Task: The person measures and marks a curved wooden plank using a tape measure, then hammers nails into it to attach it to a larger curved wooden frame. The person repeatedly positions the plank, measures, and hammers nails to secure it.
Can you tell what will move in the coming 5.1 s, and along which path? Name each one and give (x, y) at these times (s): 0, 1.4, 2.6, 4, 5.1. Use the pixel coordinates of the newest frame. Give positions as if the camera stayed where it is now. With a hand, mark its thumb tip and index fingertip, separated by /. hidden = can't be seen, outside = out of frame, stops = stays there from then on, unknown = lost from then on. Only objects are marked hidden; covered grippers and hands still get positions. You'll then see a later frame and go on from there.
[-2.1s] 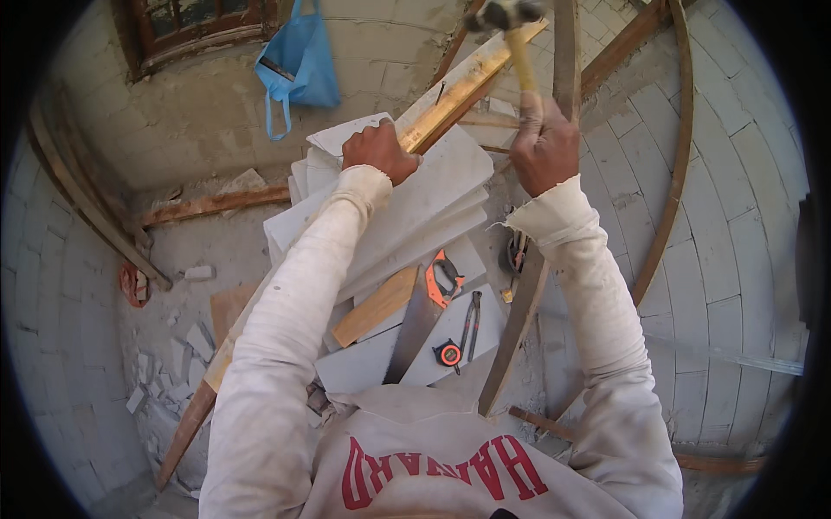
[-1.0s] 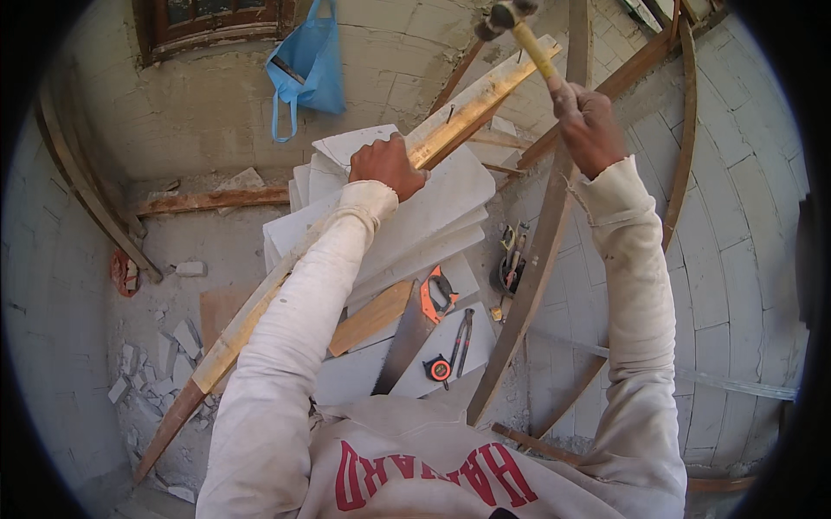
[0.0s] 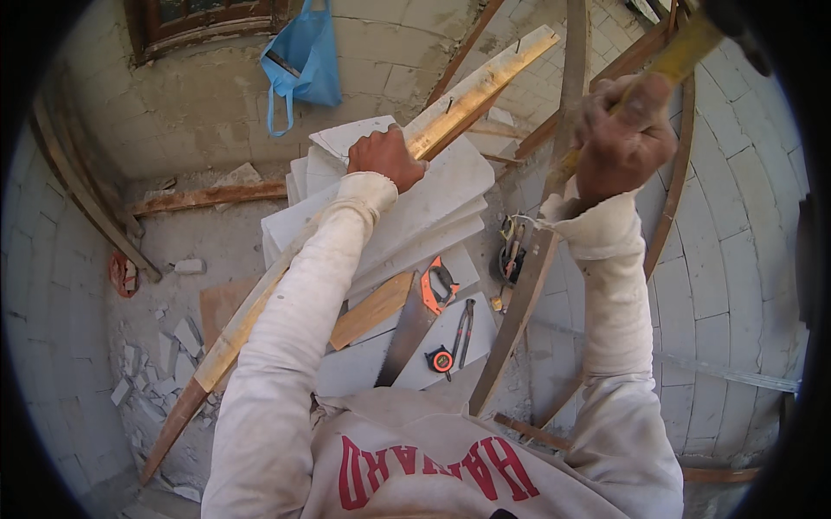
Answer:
hammer with yellow wooden handle: (675, 61) (513, 232) (675, 39) (476, 307) (382, 421)
long spliced wooden plank with nails: (305, 234) (358, 186) (364, 205) (249, 323) (257, 335)
left hand: (423, 168)/(391, 143) (420, 103)/(414, 120) (401, 106)/(392, 124) (364, 329)/(360, 342) (202, 360)/(210, 374)
right hand: (609, 75)/(577, 106) (522, 264)/(510, 284) (659, 55)/(611, 92) (479, 328)/(480, 344) (385, 434)/(397, 446)

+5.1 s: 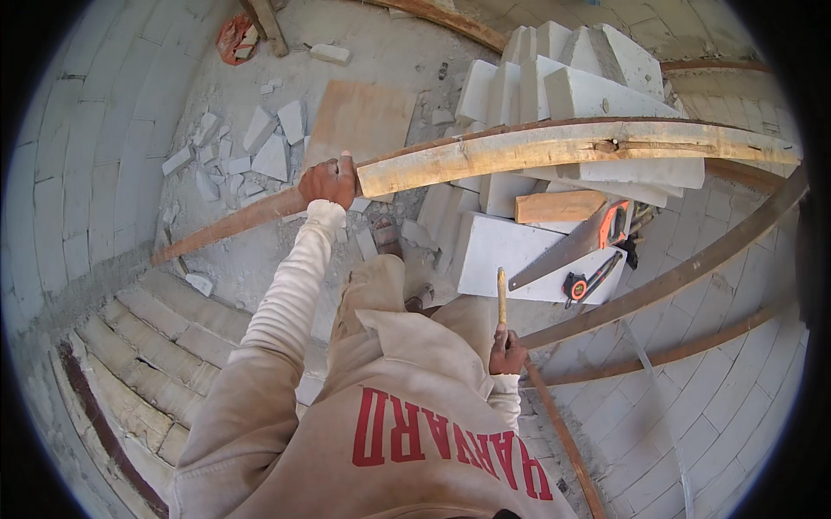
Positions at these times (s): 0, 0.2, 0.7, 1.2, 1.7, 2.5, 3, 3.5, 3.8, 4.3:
hammer with yellow wooden handle: (503, 311) (504, 307) (466, 327) (330, 309) (295, 181) (319, 180) (313, 182) (297, 221) (297, 231) (309, 190)
left hand: (345, 155)/(340, 174) (346, 157)/(341, 173) (305, 199)/(306, 189) (257, 339)/(258, 335) (214, 359)/(219, 356) (209, 344)/(214, 343) (166, 308)/(172, 308) (163, 75)/(171, 75) (163, 66)/(167, 68) (134, 167)/(136, 167)
right hand: (500, 326)/(497, 342) (500, 324)/(497, 337) (457, 347)/(466, 347) (333, 338)/(347, 332) (306, 209)/(311, 182) (320, 192)/(333, 162) (316, 211)/(333, 185) (297, 240)/(317, 219) (290, 249)/(312, 233) (289, 205)/(295, 213)

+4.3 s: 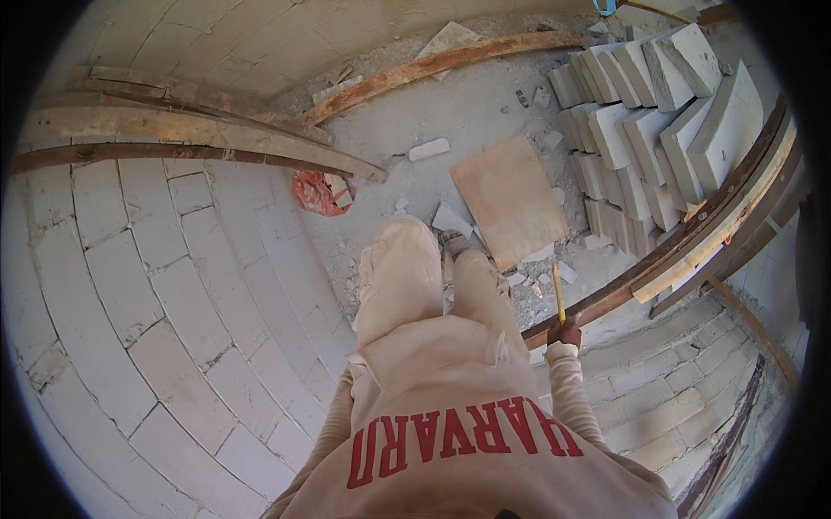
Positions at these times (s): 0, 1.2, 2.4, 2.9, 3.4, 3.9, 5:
hammer with yellow wooden handle: (560, 298) (520, 191) (518, 154) (485, 136) (472, 137) (462, 64) hidden
metal ball-peen hammer head: hidden hidden (486, 122) (471, 111) (459, 111) (439, 50) (470, 41)
left hand: (368, 363)/(366, 361) (433, 112)/(430, 118) (494, 118)/(488, 125) (472, 99)/(475, 112) (460, 105)/(461, 111) (443, 49)/(437, 47) (469, 51)/(465, 38)
right hand: (556, 318)/(560, 319) (518, 200)/(522, 201) (520, 164)/(521, 166) (494, 145)/(489, 152) (483, 145)/(482, 154) (506, 114)/(507, 112) (465, 40)/(474, 41)

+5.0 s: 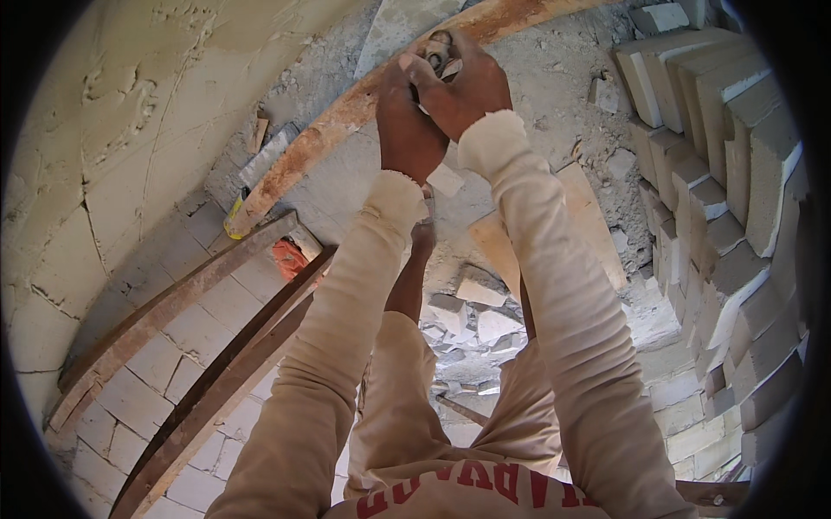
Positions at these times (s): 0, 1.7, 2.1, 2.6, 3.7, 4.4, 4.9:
hammer with yellow wooden handle: hidden (374, 36) (384, 86) (395, 143) (348, 275) (375, 88) (439, 33)
metal ball-peen hammer head: (439, 54) (411, 2) (408, 43) (446, 123) (431, 306) (329, 116) (407, 60)
left hand: (445, 89)/(424, 52) (412, 319)/(402, 324) (415, 321)/(405, 326) (404, 310)/(403, 315) (373, 249)/(375, 268) (402, 348)/(387, 333) (389, 337)/(379, 327)
right hand: (424, 63)/(450, 45) (375, 30)/(384, 28) (393, 51)/(410, 37) (420, 126)/(429, 126) (446, 273)/(464, 257) outside/(441, 72) outside

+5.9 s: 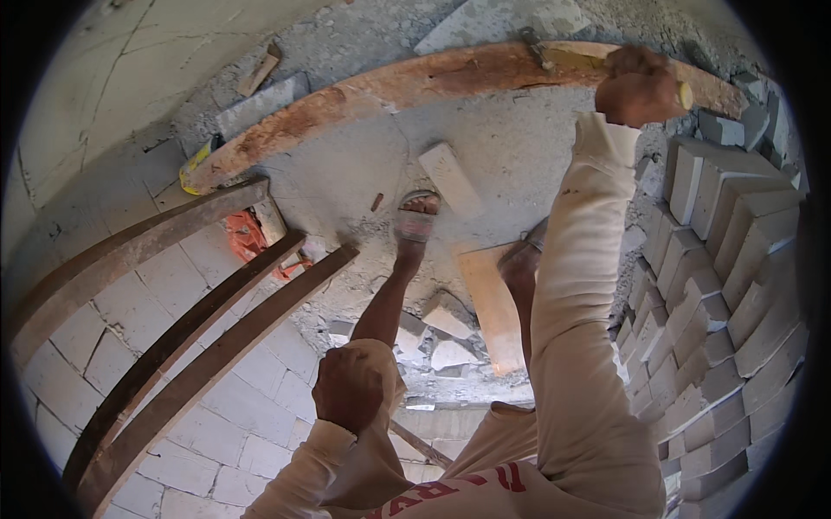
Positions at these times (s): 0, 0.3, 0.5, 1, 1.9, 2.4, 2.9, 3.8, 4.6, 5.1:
hammer with yellow wooden handle: (591, 60) (600, 160) (574, 312) outside outside outside outside (332, 444) (347, 444) (405, 436)
metal ball-peen hammer head: (539, 51) (518, 129) (481, 289) outside hidden hidden outside (349, 404) (365, 409) (439, 414)
thin plywood sheet: (500, 305) (500, 305) (500, 305) (500, 305) (500, 305) (500, 305) (500, 305) (500, 305) (561, 344) (654, 489)
left hand: (375, 376)/(362, 361) (372, 373)/(356, 354) (417, 395)/(394, 352) outside unknown
right hand: (672, 71)/(658, 64) (694, 179)/(686, 203) (671, 312)/(655, 329) (556, 438)/(545, 419) outside/(492, 514) outside outside (323, 467)/(322, 471) (337, 467)/(333, 465) (388, 447)/(380, 446)

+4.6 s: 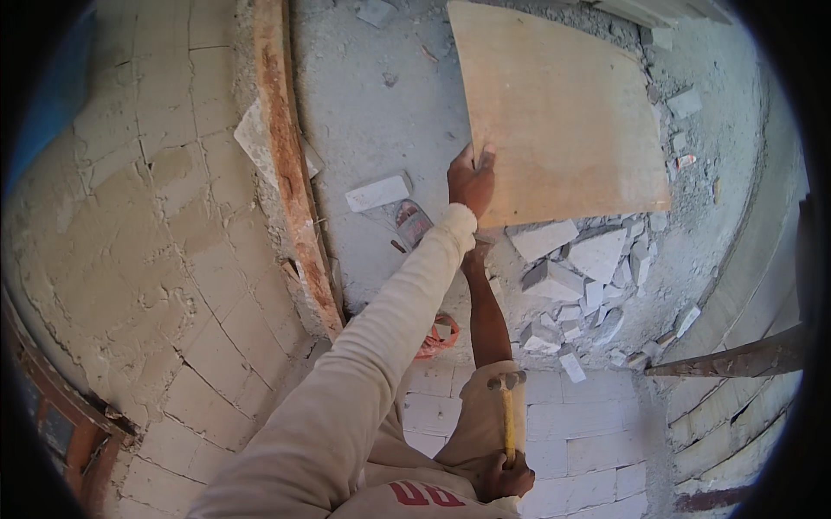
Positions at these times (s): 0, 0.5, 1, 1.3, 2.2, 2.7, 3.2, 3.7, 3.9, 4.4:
hammer with yellow wooden handle: (510, 428) (568, 380) (606, 364) (614, 373) hidden hidden hidden hidden hidden hidden
metal ball-peen hammer head: (506, 381) (570, 328) (606, 332) (627, 318) hidden hidden hidden hidden hidden hidden
thin plywood sheet: (565, 123) (133, 250) hidden hidden hidden hidden hidden hidden hidden hidden
left hand: (487, 148)/(483, 144) (179, 338)/(181, 327) (74, 203)/(83, 205) (100, 81)/(103, 89) unknown
right hand: (504, 458)/(509, 458) (554, 407)/(561, 410) (595, 396)/(602, 407) (586, 417)/(588, 424) unknown

